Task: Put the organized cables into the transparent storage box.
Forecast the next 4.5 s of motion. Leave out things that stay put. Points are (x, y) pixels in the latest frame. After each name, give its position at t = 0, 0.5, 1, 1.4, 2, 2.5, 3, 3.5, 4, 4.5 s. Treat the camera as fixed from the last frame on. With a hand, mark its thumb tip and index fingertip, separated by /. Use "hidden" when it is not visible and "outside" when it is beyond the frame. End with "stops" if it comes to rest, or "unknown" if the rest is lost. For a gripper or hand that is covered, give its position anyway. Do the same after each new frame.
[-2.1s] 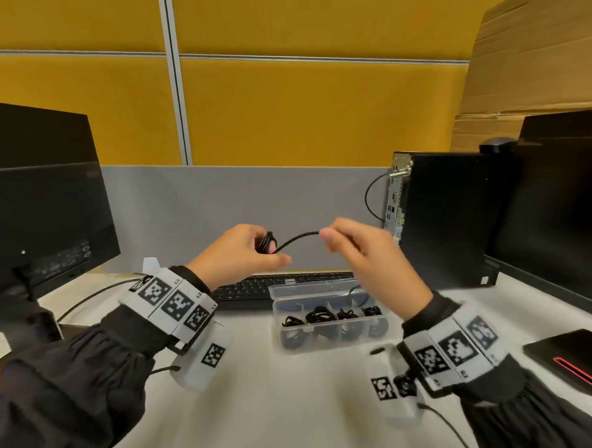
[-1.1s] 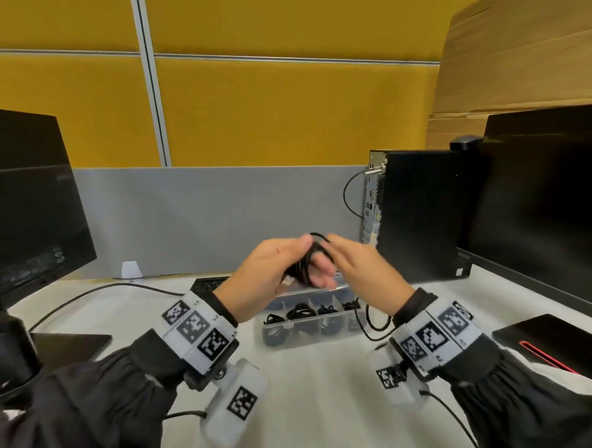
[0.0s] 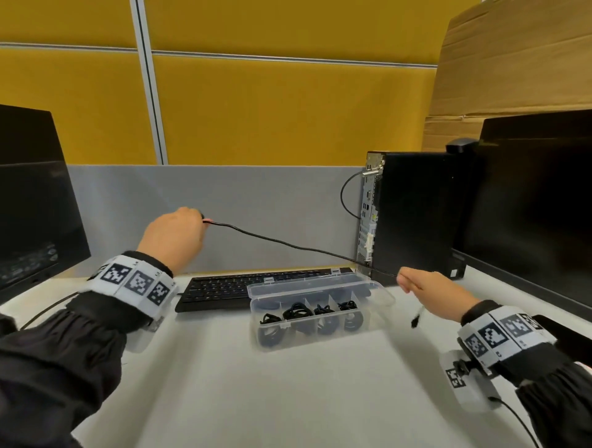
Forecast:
black USB cable: (205, 220) (284, 268) (288, 227) (310, 279) (283, 253) (309, 285) (291, 280) (260, 260) (254, 263) (293, 273)
left hand: (204, 218)/(191, 228) (284, 268)/(279, 288) (290, 217)/(309, 222) (324, 252)/(330, 291) (309, 251)/(294, 272) (320, 268)/(309, 289) (292, 252)/(283, 276) (243, 236)/(248, 265) (243, 240)/(254, 264) (280, 249)/(281, 281)
right hand: (414, 282)/(411, 292) (289, 273)/(290, 283) (280, 340)/(302, 356) (318, 246)/(332, 269) (322, 273)/(331, 280) (304, 279)/(300, 294) (306, 274)/(296, 282) (298, 280)/(289, 297) (289, 308)/(287, 304) (325, 254)/(313, 255)

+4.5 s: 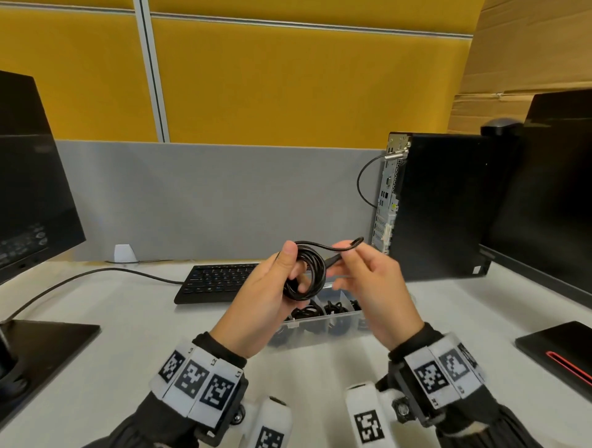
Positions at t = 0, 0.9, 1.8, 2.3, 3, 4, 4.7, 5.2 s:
black USB cable: (305, 272) (306, 272) (292, 266) (289, 261) (260, 245) (255, 243) (302, 256) (293, 263)
left hand: (291, 244)/(292, 282) (290, 243)/(291, 280) (279, 236)/(301, 254) (280, 238)/(293, 265) (250, 218)/(263, 255) (244, 210)/(250, 253) (286, 228)/(292, 268) (287, 238)/(300, 262)
right hand: (341, 249)/(327, 250) (329, 257)/(313, 249) (311, 270)/(320, 254) (278, 292)/(271, 267) (328, 244)/(323, 242) (317, 271)/(312, 290) (322, 250)/(303, 245) (309, 254)/(304, 258)

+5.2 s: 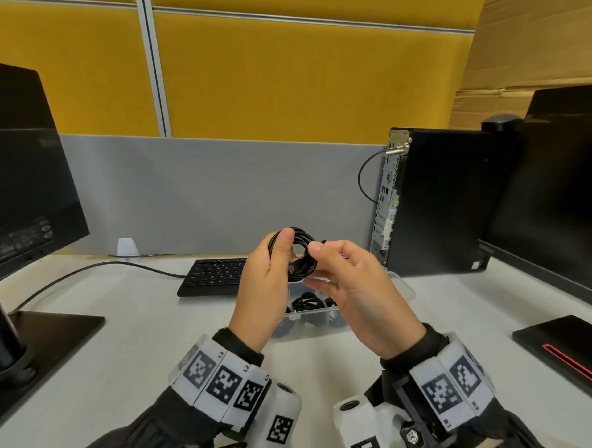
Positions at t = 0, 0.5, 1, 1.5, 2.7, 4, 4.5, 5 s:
black USB cable: (296, 254) (295, 250) (291, 254) (286, 248) (273, 233) (305, 244) (304, 243) (286, 230)
left hand: (290, 229)/(302, 253) (288, 228)/(302, 243) (291, 233)/(294, 251) (287, 227)/(287, 250) (251, 207)/(271, 238) (317, 243)/(306, 263) (313, 244)/(312, 252) (282, 219)/(293, 234)
right hand: (311, 246)/(306, 250) (312, 249)/(290, 259) (294, 284)/(293, 263) (288, 267)/(303, 268) (313, 246)/(298, 238) (314, 256)/(315, 277) (305, 247)/(311, 268) (325, 245)/(313, 250)

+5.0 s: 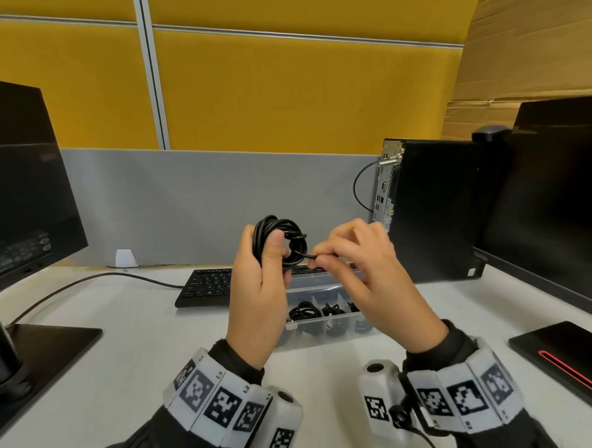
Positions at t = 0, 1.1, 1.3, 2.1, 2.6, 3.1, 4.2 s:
black USB cable: (281, 242) (366, 260) (385, 282) (382, 294) (384, 296) (386, 301) (368, 317)
left hand: (277, 232)/(288, 246) (377, 274)/(365, 263) (370, 293)/(367, 290) (383, 303)/(376, 291) (385, 301)/(379, 299) (387, 302)/(381, 300) (272, 292)/(261, 270)
right hand: (319, 256)/(308, 261) (376, 258)/(369, 272) (390, 275)/(396, 291) (389, 288)/(393, 285) (390, 289)/(391, 283) (394, 301)/(399, 298) (381, 297)/(383, 292)

